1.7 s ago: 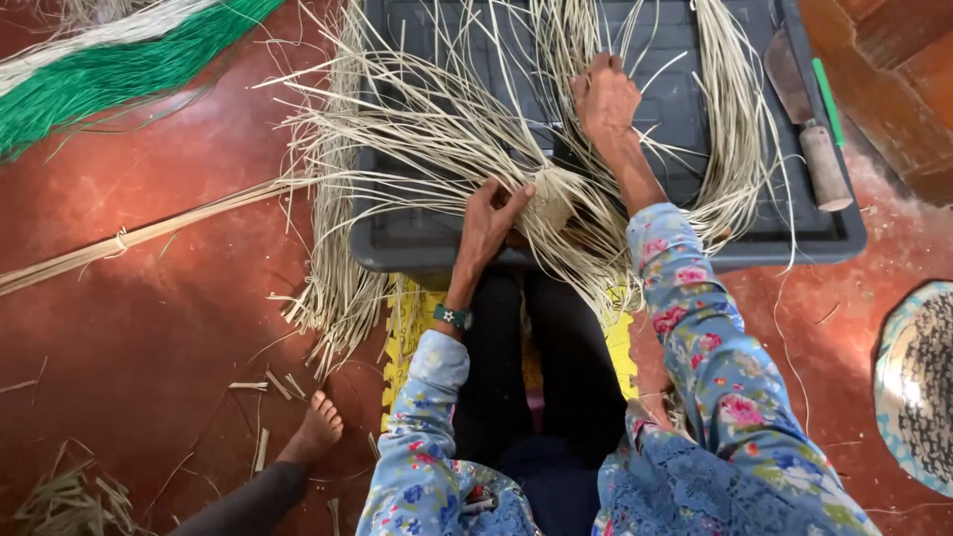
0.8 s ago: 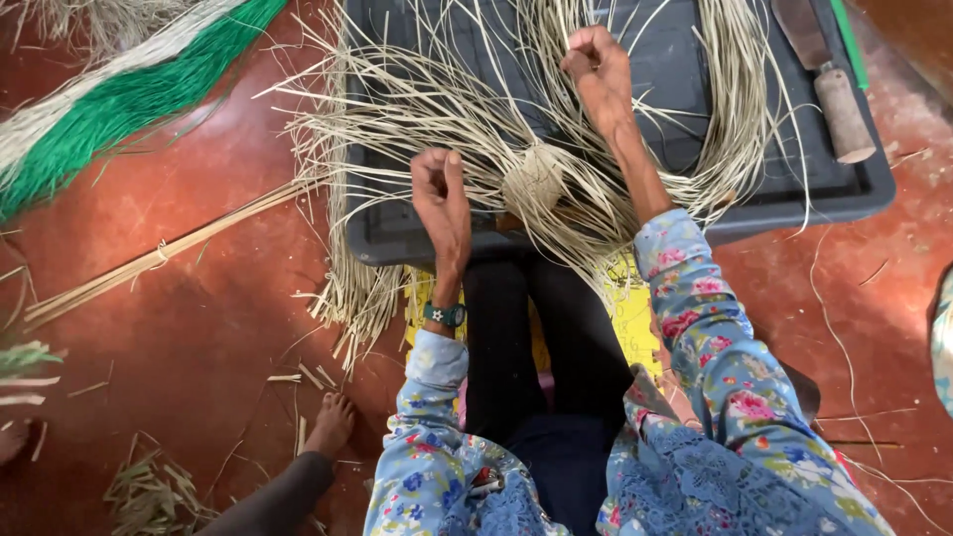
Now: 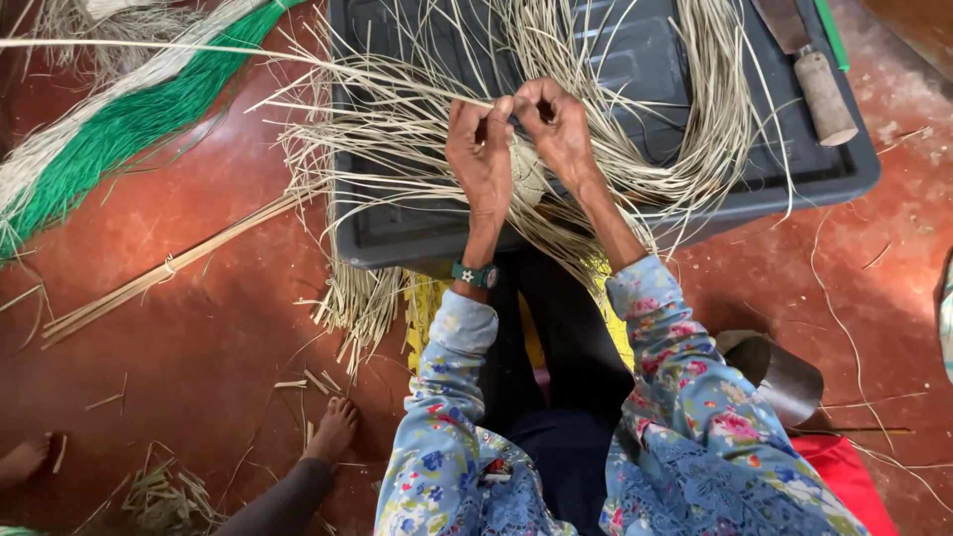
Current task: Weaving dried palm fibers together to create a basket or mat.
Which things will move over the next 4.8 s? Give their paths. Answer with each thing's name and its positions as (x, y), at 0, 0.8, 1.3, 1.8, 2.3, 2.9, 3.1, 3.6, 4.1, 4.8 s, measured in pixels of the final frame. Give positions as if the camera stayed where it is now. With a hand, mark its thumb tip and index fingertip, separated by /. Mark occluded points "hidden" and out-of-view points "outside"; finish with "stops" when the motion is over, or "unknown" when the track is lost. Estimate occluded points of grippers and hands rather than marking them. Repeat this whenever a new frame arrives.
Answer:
long dried palm strip: (276, 57) (535, 141) (582, 149) (469, 134) (562, 137) (600, 183) (560, 170) (482, 206) (465, 176) (537, 226)
left hand: (507, 102)/(507, 134) (535, 145)/(530, 147) (568, 180)/(572, 200) (387, 171)/(328, 143) (563, 150)/(554, 151) (583, 231)/(590, 242) (479, 271)/(488, 254) (476, 183)/(480, 177) (392, 196)/(395, 210) (510, 176)/(502, 155)
right hand: (515, 99)/(519, 107) (540, 145)/(533, 142) (591, 107)/(584, 113) (644, 109)/(632, 115) (571, 137)/(571, 146) (629, 86)/(623, 89) (656, 65)/(649, 69) (495, 210)/(491, 189) (566, 152)/(555, 165) (515, 177)/(507, 183)

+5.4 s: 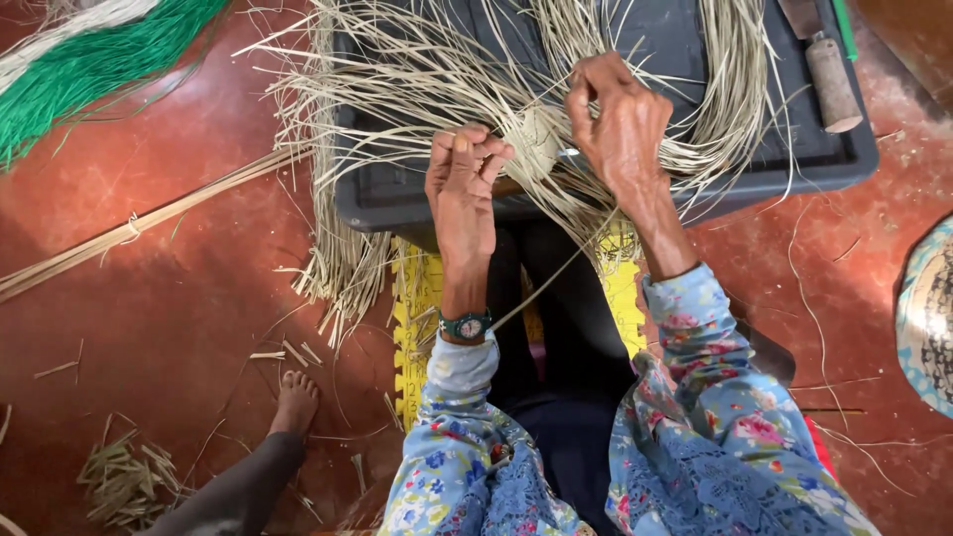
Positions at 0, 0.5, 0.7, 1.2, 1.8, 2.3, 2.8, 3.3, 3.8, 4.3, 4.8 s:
long dried palm strip: (588, 238) (701, 140) (697, 131) (696, 112) (496, 122) (528, 124) (495, 108) (502, 137) (485, 159) (490, 203) (544, 224)
left hand: (464, 140)/(478, 145) (471, 167)/(468, 181) (527, 152)/(530, 125) (532, 177)/(535, 195) (339, 258)/(310, 263) (528, 111)/(536, 102) (499, 80)/(508, 80) (491, 80)/(504, 72) (481, 177)/(521, 170) (378, 105)/(404, 101) (384, 103)/(410, 102)
right hand: (589, 76)/(581, 92) (624, 85)/(616, 96) (574, 139)/(551, 147) (587, 86)/(574, 95) (682, 19)/(666, 20) (513, 162)/(502, 171) (497, 202)/(477, 173) (504, 198)/(488, 200) (511, 205)/(502, 227) (668, 280)/(643, 260) (740, 313)/(722, 312)

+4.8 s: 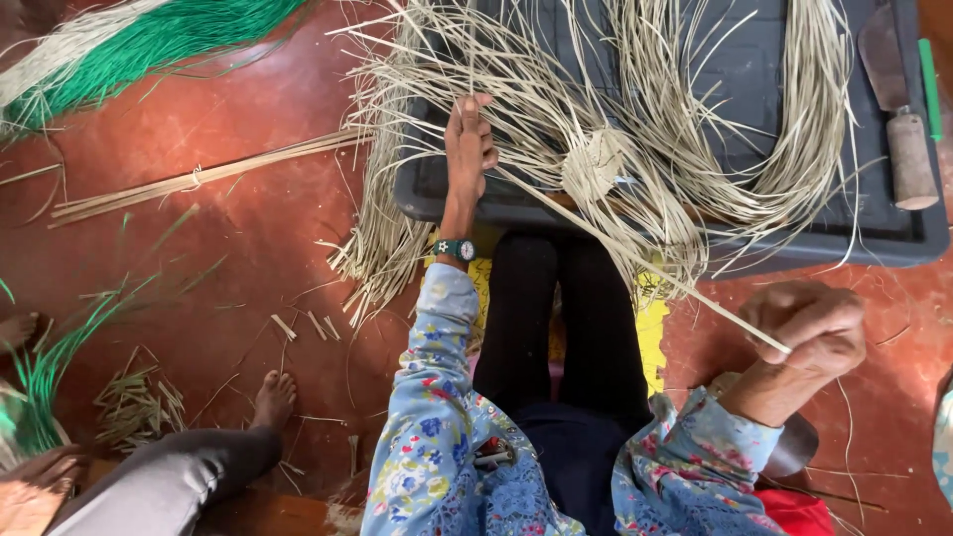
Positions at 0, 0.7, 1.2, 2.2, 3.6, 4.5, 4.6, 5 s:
long dried palm strip: (603, 238) (625, 234) (577, 151) (587, 143) (569, 162) (635, 113) (598, 133) hidden
left hand: (469, 98)/(492, 102) (450, 86)/(469, 96) (465, 28)/outside (568, 143)/(565, 146) (562, 162)/(561, 173) (558, 158)/(562, 162) (558, 161)/(558, 169) (558, 161)/(557, 170)
right hand: (793, 358)/(773, 354) (859, 318)/(831, 325) (733, 172)/(742, 158) (608, 135)/(607, 141) (582, 160)/(581, 152) (566, 122)/(581, 128) (578, 93)/(605, 108) (565, 158)/(555, 139)

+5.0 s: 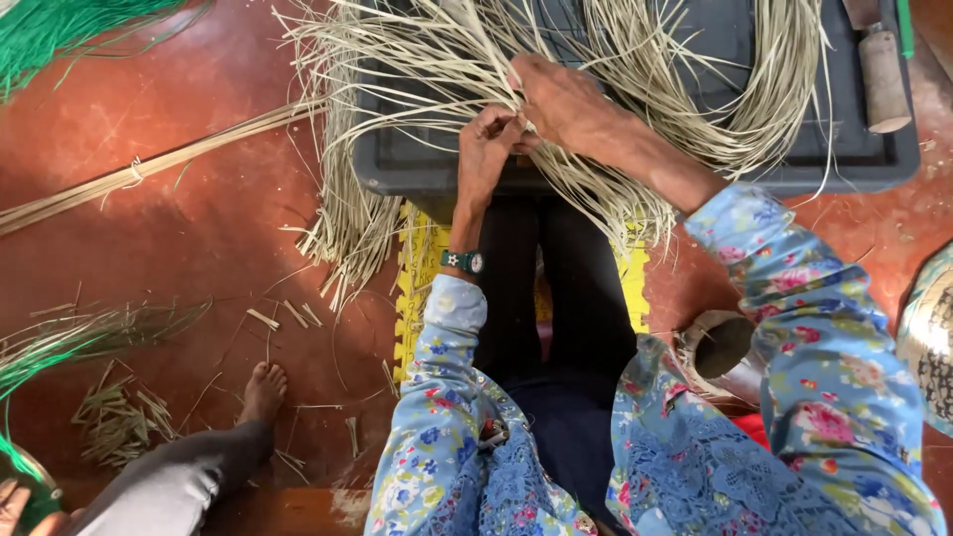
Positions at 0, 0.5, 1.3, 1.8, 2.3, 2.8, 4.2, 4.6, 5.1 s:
left hand: (523, 117)/(522, 128) (523, 118)/(529, 119) (519, 116)/(529, 122) (521, 116)/(531, 117) (528, 118)/(532, 112) (527, 113)/(537, 115) (536, 122)/(533, 113) (526, 108)/(537, 122) (527, 117)/(535, 126)
right hand: (530, 113)/(517, 93) (516, 112)/(520, 103) (512, 113)/(518, 108) (561, 119)/(531, 124) (512, 113)/(516, 109) (540, 132)/(534, 121) (528, 119)/(529, 116) (560, 125)/(526, 126) (549, 106)/(534, 117)

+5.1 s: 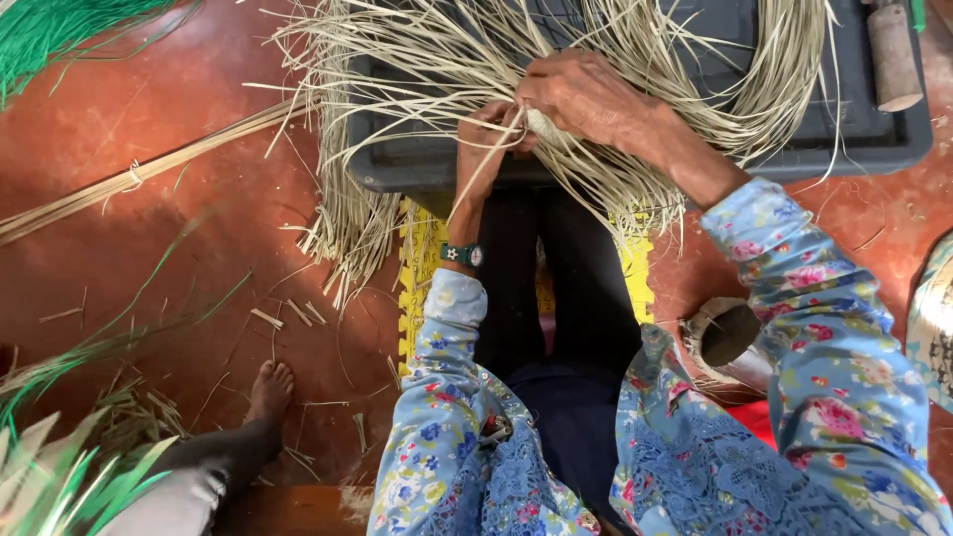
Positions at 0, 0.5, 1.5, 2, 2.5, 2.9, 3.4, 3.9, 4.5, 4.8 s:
woven palm base with loose fiber ends: (549, 119) (552, 121) (547, 122) (566, 111) stops
long dried palm strip: hidden hidden hidden hidden hidden hidden hidden hidden (789, 208) (795, 132)
left hand: (522, 108)/(530, 117) (533, 110)/(523, 127) (523, 104)/(526, 119) (535, 113)/(530, 122) (547, 101)/(537, 117) (542, 118)/(534, 124) (544, 103)/(534, 136) (525, 91)/(518, 145) outside outside/(404, 42)

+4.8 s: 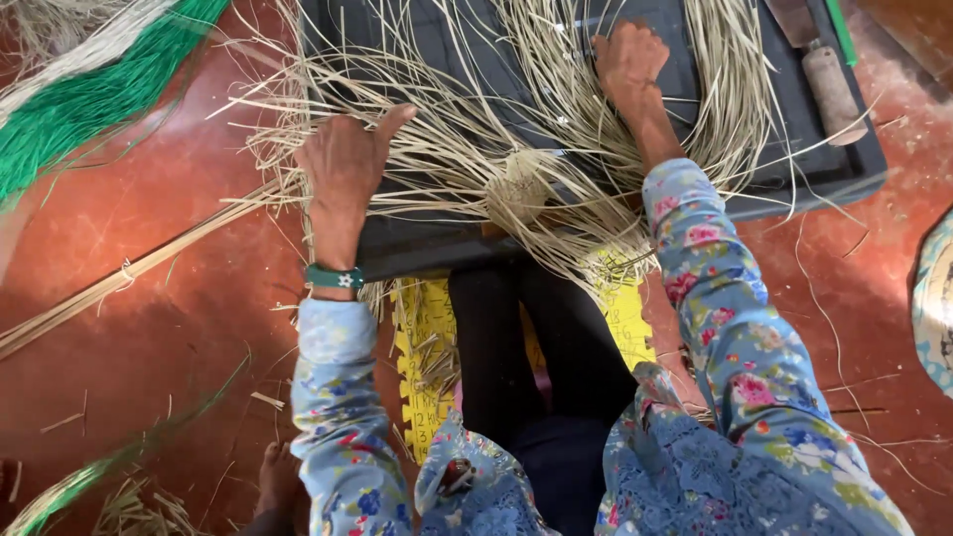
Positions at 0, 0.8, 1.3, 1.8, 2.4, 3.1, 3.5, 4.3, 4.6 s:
long dried palm strip: (752, 170) (724, 265) (661, 261) (544, 144) (482, 153) (588, 169) (588, 154) (475, 211) (473, 267)
left hand: (403, 112)/(357, 155) (479, 173)/(471, 155) (540, 141)/(546, 136) (483, 145)/(497, 150) (145, 187)/(188, 183) (573, 157)/(583, 150) (542, 177)/(566, 180) (433, 244)/(468, 241) (471, 251)/(500, 227)
right hand: (597, 35)/(617, 54) (583, 105)/(566, 109) (557, 144)/(548, 151) (571, 139)/(561, 138) (616, 142)/(607, 140) (605, 162)/(589, 158) (648, 138)/(630, 134) (542, 230)/(533, 246) (497, 233)/(486, 212)

